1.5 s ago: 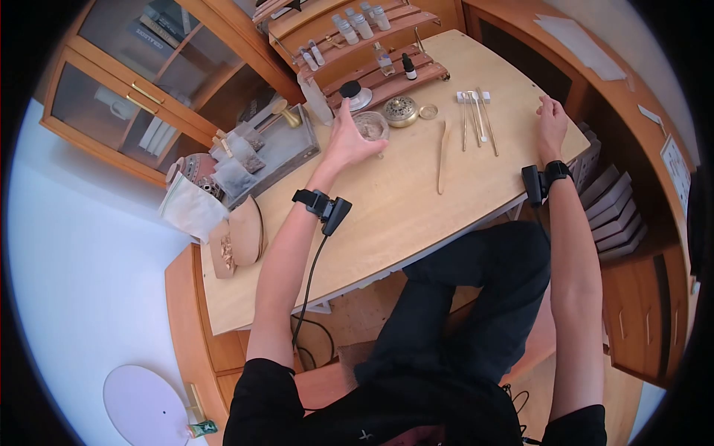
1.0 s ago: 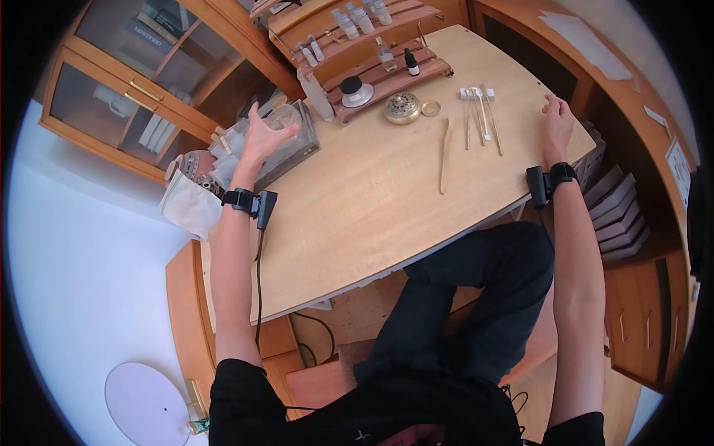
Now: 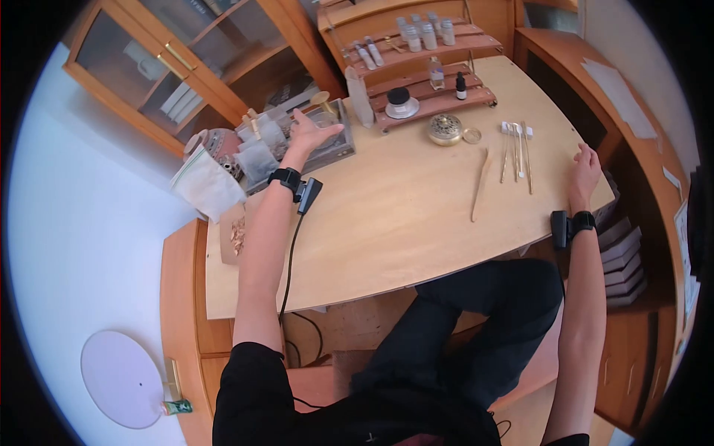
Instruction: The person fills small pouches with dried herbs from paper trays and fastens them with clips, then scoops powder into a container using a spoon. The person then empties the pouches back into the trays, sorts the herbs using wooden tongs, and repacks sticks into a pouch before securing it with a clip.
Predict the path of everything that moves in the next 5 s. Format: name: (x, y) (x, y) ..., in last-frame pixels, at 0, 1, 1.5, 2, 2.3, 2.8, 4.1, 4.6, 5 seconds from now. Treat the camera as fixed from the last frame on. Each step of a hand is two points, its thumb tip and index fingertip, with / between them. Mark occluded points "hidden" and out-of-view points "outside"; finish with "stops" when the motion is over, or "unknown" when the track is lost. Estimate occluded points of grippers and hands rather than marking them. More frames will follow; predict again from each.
brown paper tray: (263, 221) (263, 221) (263, 221) (263, 221) (265, 222) (250, 216) (362, 199) (392, 155) (429, 180)
left hand: (341, 128)/(292, 111) (284, 188)/(292, 178) (303, 187)/(312, 186) (308, 187)/(315, 189) (309, 185)/(316, 187) (311, 186)/(317, 184) (324, 191)/(334, 186) (324, 190)/(329, 186) (320, 197)/(324, 192)
right hand: (585, 147)/(578, 145) (383, 86)/(383, 84) (256, 159)/(248, 144) (273, 187)/(273, 175) (279, 189)/(282, 174) (262, 180)/(269, 178) (375, 183)/(393, 183) (421, 137)/(428, 138) (448, 166)/(459, 170)

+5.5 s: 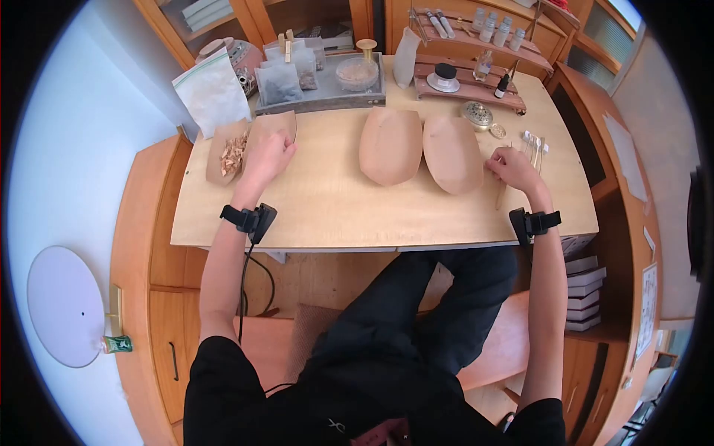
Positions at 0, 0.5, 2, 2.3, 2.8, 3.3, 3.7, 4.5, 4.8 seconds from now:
brown paper tray: (272, 140) (276, 145) (327, 136) stops
left hand: (293, 146)/(283, 147) (277, 129)/(271, 129) (429, 191)/(431, 169) (441, 193)/(445, 185) (453, 192)/(464, 182) (411, 171)/(421, 144) (388, 152)/(391, 127) (334, 115)/(332, 99) (278, 76)/(270, 61)
right hand: (489, 163)/(494, 167) (495, 168)/(497, 168) (506, 168)/(505, 173) (507, 167)/(507, 176) (512, 166)/(512, 175) (615, 113)/(639, 94) unknown

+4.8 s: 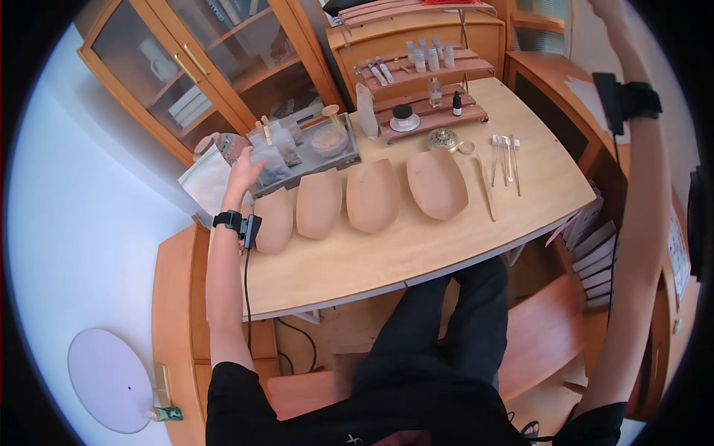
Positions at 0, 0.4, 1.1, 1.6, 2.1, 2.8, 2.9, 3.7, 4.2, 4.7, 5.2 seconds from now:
translucent pouch for black sticks: (269, 164) (268, 164) (278, 144) (345, 157) (360, 161) (405, 150) (450, 143) (459, 149) (454, 166) (450, 171) (442, 168)
left hand: (264, 161)/(254, 148) (261, 165)/(255, 155) (256, 139)/(251, 138) (326, 155)/(323, 152) (331, 164)/(330, 157) (353, 172)/(363, 158) (363, 183)/(376, 158) (389, 237)/(399, 215) (393, 243)/(393, 227) (398, 244)/(400, 226) (397, 243)/(401, 224)

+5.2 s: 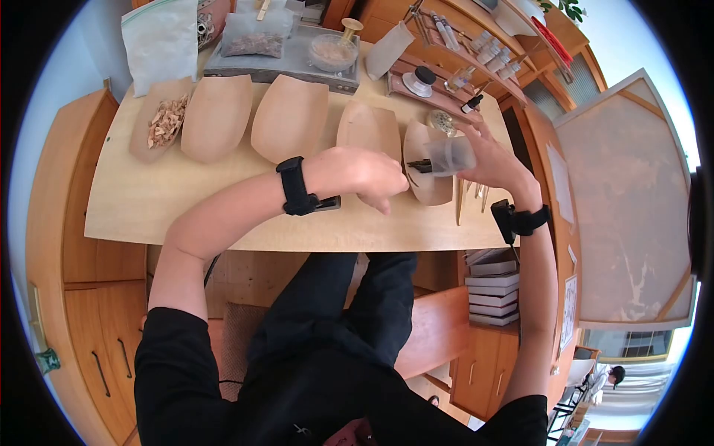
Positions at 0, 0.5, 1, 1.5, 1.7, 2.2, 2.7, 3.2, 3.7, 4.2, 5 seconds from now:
translucent pouch for black sticks: (450, 156) (448, 149) (453, 144) (453, 139) (452, 143) (461, 141) (461, 133) (464, 138) (474, 148) (463, 146) (474, 155)
left hand: (381, 212)/(387, 190) (382, 211)/(388, 190) (381, 209)/(393, 189) (383, 208)/(393, 187) (383, 208)/(393, 187) (383, 210)/(399, 187) (382, 208)/(395, 186) (382, 208)/(394, 185) (382, 208)/(394, 185) (383, 208)/(397, 185) (388, 203)/(401, 181)
right hand: (463, 176)/(459, 127) (463, 164)/(455, 119) (470, 158)/(460, 111) (469, 151)/(456, 109) (469, 153)/(455, 113) (478, 151)/(468, 110) (480, 146)/(470, 104) (483, 151)/(478, 110) (496, 162)/(497, 124) (486, 172)/(473, 144) (489, 180)/(511, 149)

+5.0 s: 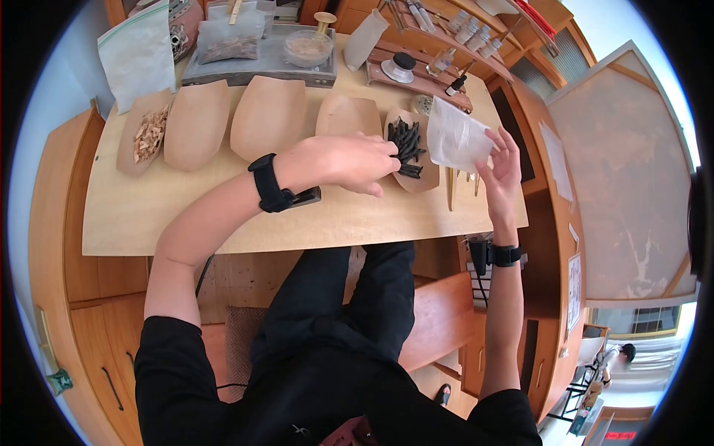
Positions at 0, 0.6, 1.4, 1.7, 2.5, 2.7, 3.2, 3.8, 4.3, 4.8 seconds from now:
translucent pouch for black sticks: (459, 137) (465, 125) (517, 183) (515, 186) (502, 175) stops
translucent pouch of brown herbs: (229, 40) (229, 40) (229, 40) (229, 40) (235, 37) (233, 35) (230, 33) (226, 37) (218, 57) (218, 57)
wooden clothespin: (235, 12) (235, 12) (235, 12) (235, 12) (237, 10) (235, 9) (227, 4) (222, 9) (215, 31) outside
left hand: (372, 194)/(385, 171) (370, 193)/(384, 169) (374, 186)/(391, 160) (375, 180)/(395, 153) (246, 28)/(242, 16) (245, 22)/(236, 14) (237, 7)/(232, 8) (228, 12)/(226, 16) (218, 32)/(218, 31) outside
right hand: (477, 161)/(497, 128) (489, 153)/(493, 121) (526, 200)/(536, 183) (530, 172)/(538, 165) (496, 169)/(507, 165) stops

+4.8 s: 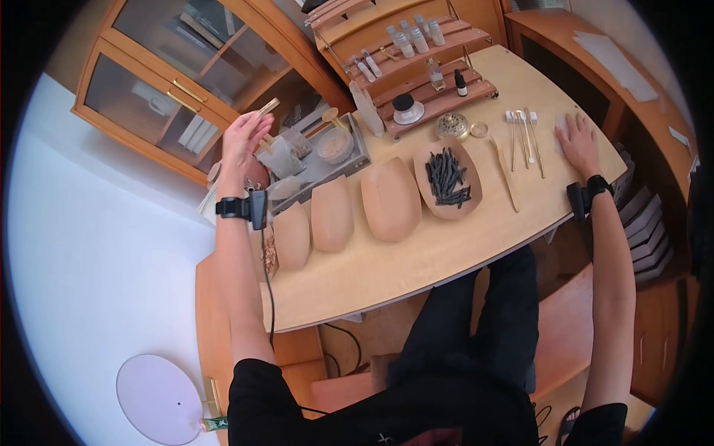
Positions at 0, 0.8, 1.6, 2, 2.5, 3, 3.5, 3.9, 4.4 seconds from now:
translucent pouch of brown herbs: (286, 187) (286, 187) (286, 187) (286, 187) (286, 187) (287, 185) (286, 158) (344, 177) (358, 187)
wooden clothespin: (268, 108) (319, 43) (319, 33) (319, 34) hidden hidden hidden hidden hidden
left hand: (256, 114)/(261, 114) (312, 52)/(324, 51) (319, 39)/(328, 38) (321, 40)/(330, 36) (253, 153)/(260, 153) (282, 189)/(278, 187) (264, 151)/(263, 152) (309, 162)/(314, 162) (326, 172)/(330, 174)

